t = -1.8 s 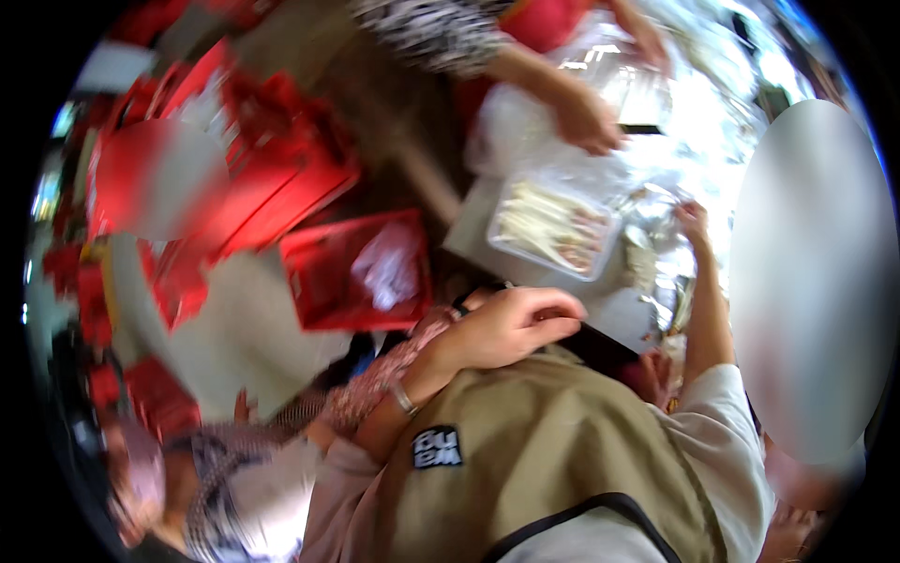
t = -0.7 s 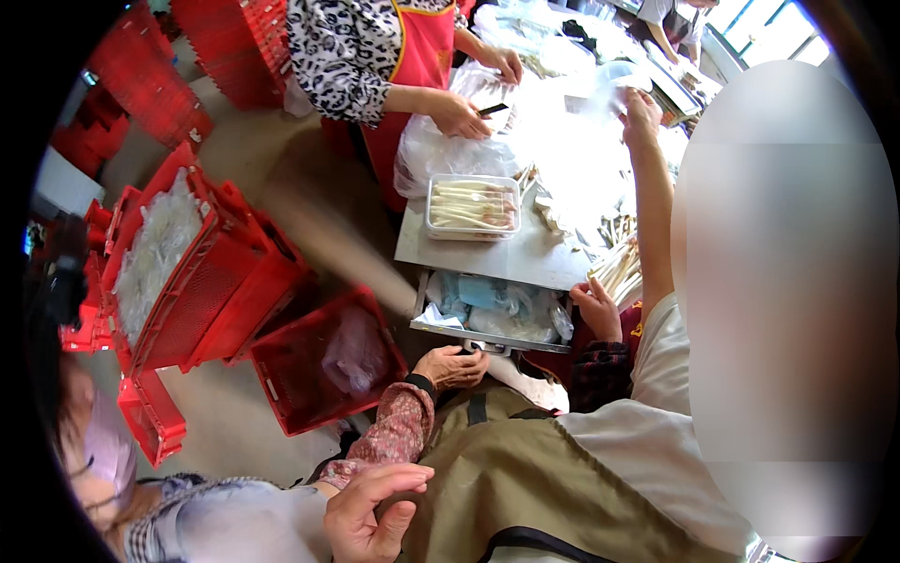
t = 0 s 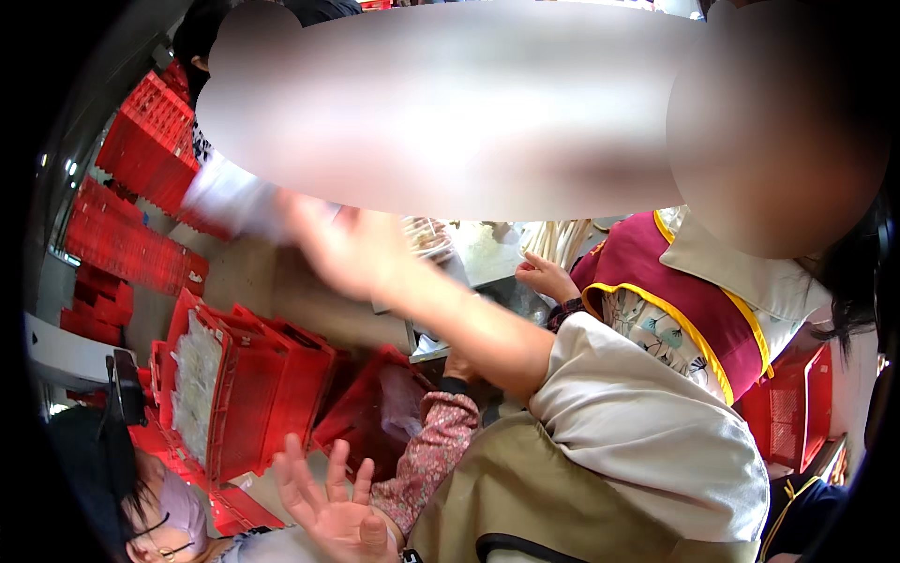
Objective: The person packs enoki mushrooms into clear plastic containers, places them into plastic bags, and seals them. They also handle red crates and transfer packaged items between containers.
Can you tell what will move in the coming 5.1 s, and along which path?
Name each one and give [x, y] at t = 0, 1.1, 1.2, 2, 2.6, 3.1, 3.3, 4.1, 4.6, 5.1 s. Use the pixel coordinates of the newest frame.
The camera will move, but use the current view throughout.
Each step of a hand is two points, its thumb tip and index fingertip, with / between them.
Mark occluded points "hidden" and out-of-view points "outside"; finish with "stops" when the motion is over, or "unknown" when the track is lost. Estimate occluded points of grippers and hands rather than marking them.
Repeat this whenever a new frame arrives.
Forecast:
clear plastic bag: [236, 200] [377, 512] [380, 525] [323, 433] [337, 347] [342, 326] [346, 308] [360, 242] [356, 278] [356, 310]
left hand: [356, 517]/[320, 464] [329, 535]/[304, 499] [340, 535]/[315, 497] [279, 518]/[270, 493] [331, 391]/[316, 387] [326, 367]/[332, 363] [325, 349]/[329, 343] [330, 284]/[337, 280] [344, 293]/[342, 308] [333, 337]/[328, 352]
right hand: [296, 198]/[299, 189] [441, 82]/[443, 75] [477, 65]/[490, 48] [352, 361]/[359, 347] [348, 327]/[347, 327] [367, 294]/[362, 287] [370, 266]/[361, 267] [379, 203]/[380, 206] [363, 243]/[367, 233] [351, 271]/[372, 272]

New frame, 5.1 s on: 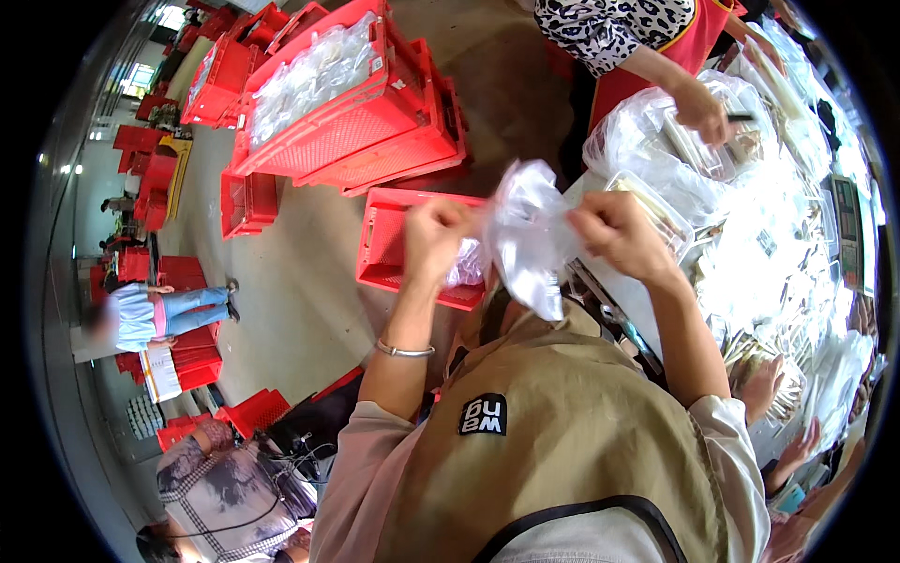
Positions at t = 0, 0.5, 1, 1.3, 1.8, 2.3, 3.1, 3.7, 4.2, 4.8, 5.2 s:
clear plastic bag: [527, 236] [576, 198] [637, 231] [652, 225] [596, 260] [612, 258] [649, 250] [684, 263] [705, 289] [721, 267] [670, 239]
clear plastic container of mushrooms: [650, 214] [650, 214] [650, 214] [650, 214] [622, 258] [643, 243] [710, 244] [746, 296] [756, 327] [798, 294] [736, 223]
left hand: [471, 216]/[450, 226] [540, 245]/[537, 235] [583, 156]/[583, 159] [614, 178]/[615, 181] [566, 223]/[575, 230] [545, 229]/[553, 233] [594, 153]/[590, 169] [581, 140]/[572, 149] [679, 269]/[684, 272] [709, 313]/[693, 304] [648, 320]/[650, 324]
right hand: [575, 210]/[589, 237] [632, 199]/[624, 178] [705, 278]/[710, 269] [683, 253]/[684, 244] [633, 286]/[625, 282] [637, 327]/[635, 323] [712, 326]/[702, 317] [727, 335]/[724, 330] [721, 301]/[715, 291] [718, 307]/[728, 296] [674, 291]/[684, 269]

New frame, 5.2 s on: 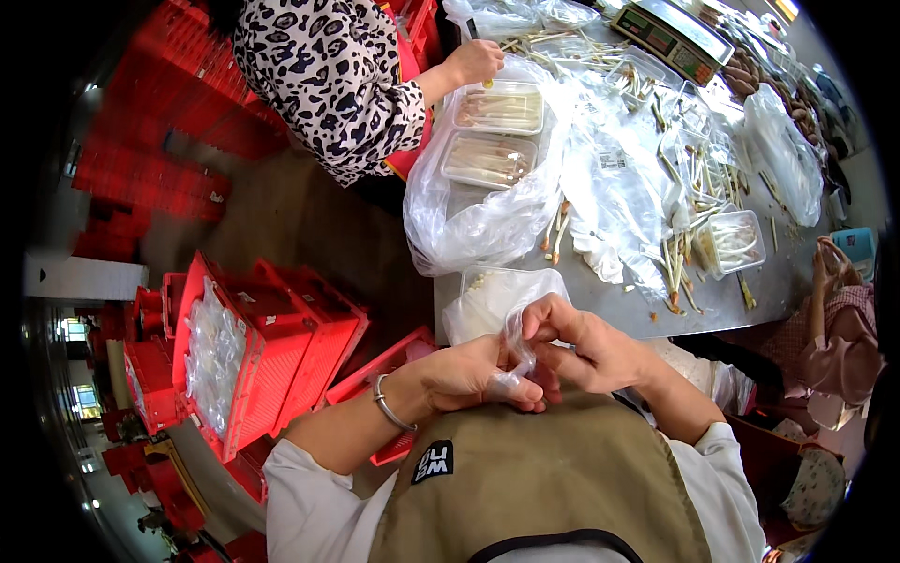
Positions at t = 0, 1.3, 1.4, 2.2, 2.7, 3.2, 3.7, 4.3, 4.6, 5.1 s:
clear plastic bag: [503, 317] [512, 292] [516, 298] [551, 56] hidden hidden hidden hidden hidden hidden
clear plastic container of mushrooms: [503, 307] [508, 293] [512, 299] [552, 56] hidden hidden hidden hidden hidden hidden
clear plastic bag: hidden hidden hidden [606, 180] [627, 196] [656, 224] [626, 255] [597, 263] [597, 272] [596, 281]
left hand: [539, 397]/[553, 384] [460, 275]/[463, 275] [448, 260]/[457, 257] [441, 296]/[451, 301] [529, 275]/[536, 284] [616, 248]/[614, 248] [594, 265]/[597, 273] [592, 293]/[576, 289] [590, 301]/[579, 293] [550, 275]/[546, 272]
right hand: [543, 350]/[533, 330] [543, 341]/[542, 317] [538, 357]/[541, 342] [579, 45]/[577, 46] [648, 207]/[646, 213] [662, 226]/[655, 233] [615, 253]/[616, 263] [576, 279]/[585, 283] [587, 274]/[588, 290] [555, 271]/[557, 274]

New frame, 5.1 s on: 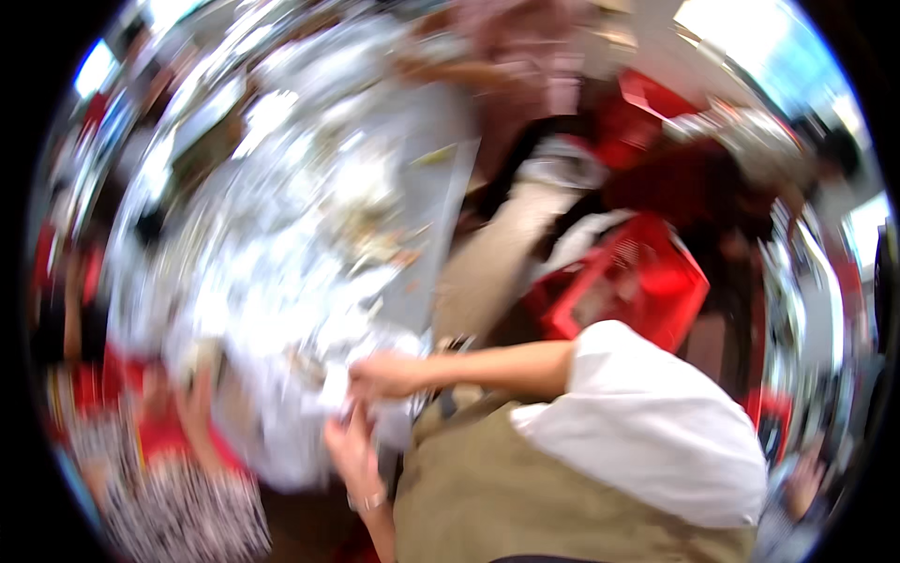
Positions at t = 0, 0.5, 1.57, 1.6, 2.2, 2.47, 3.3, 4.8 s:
clear plastic bag: [368, 373] [473, 380] [516, 312] [494, 324] [445, 485] [422, 467] [387, 463] [386, 516]
clear plastic container of mushrooms: [370, 413] [370, 413] [370, 413] [370, 413] [370, 413] [370, 413] [370, 413] [398, 426]
left hand: [356, 403]/[354, 401] [443, 371]/[449, 361] [463, 372]/[455, 341] [488, 372]/[481, 339] [372, 490]/[387, 493] [392, 496]/[389, 493] [368, 479]/[369, 466] [363, 485]/[359, 495]
right hand: [353, 397]/[360, 387] [437, 363]/[445, 364] [559, 287]/[554, 299] [563, 290]/[557, 301] [483, 359]/[465, 370] [435, 375]/[435, 367] [400, 398]/[395, 403] [405, 410]/[360, 387]

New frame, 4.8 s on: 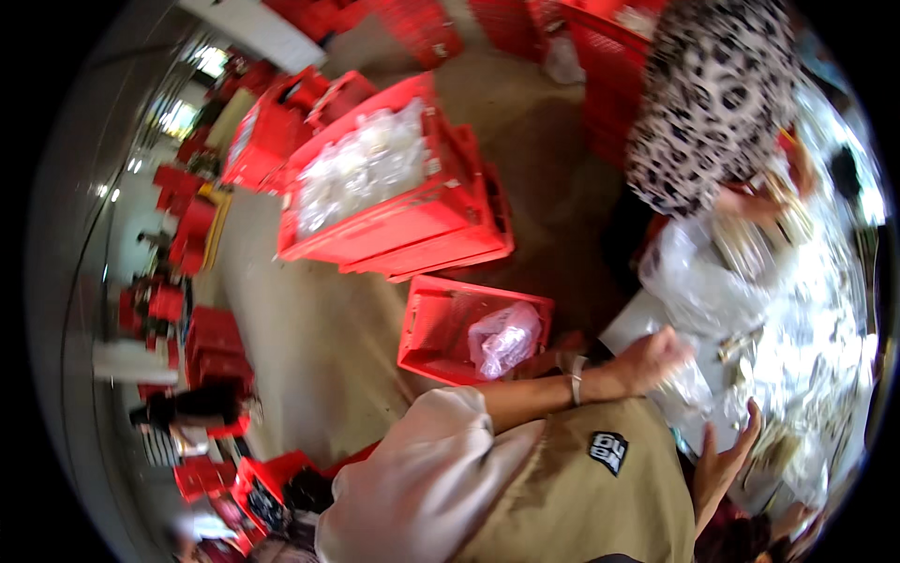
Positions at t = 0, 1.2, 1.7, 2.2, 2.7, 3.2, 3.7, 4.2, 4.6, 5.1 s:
clear plastic bag: [682, 391] [693, 411] [670, 420] [668, 382] [675, 391] [668, 364] [665, 357] [652, 342] [652, 342] [660, 346]
clear plastic container of mushrooms: [679, 391] [686, 408] [676, 394] [668, 382] [664, 374] [661, 365] [665, 359] [649, 341] [649, 341] [661, 344]
left hand: [682, 356]/[672, 343] [685, 368]/[688, 384] [697, 432]/[689, 426] [683, 309]/[687, 317] [680, 417]/[699, 410] [697, 366]/[684, 377] [640, 292]/[637, 302] [668, 220]/[671, 179] [484, 250]/[467, 223] [641, 340]/[652, 302]
right hand: [712, 424]/[750, 400] [733, 439]/[754, 411] [677, 426]/[717, 379] [682, 428]/[697, 415] [721, 415]/[727, 380] [712, 388]/[718, 378] [669, 420]/[682, 412] [697, 402]/[697, 405] [705, 392]/[705, 387] [681, 399]/[687, 391]

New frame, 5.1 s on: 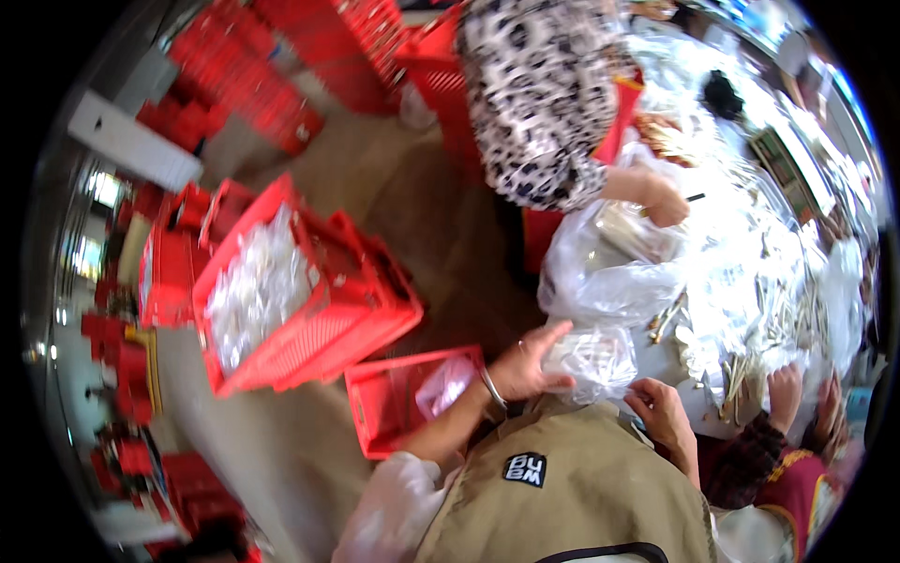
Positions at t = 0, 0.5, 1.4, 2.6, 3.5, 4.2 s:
clear plastic bag: [591, 363] [586, 367] [591, 358] [579, 358] [737, 294] hidden
clear plastic container of mushrooms: [591, 363] [590, 367] [588, 360] [576, 362] [739, 294] hidden
left hand: [570, 367]/[568, 328] [563, 399]/[559, 388] [568, 320]/[575, 323] [525, 341]/[540, 332] [466, 450]/[466, 456] [482, 467]/[481, 472]
right hand: [630, 400]/[634, 390] [622, 415]/[624, 410] [625, 426]/[626, 426] [613, 390]/[609, 377] [754, 281]/[749, 270] [820, 182]/[814, 166]

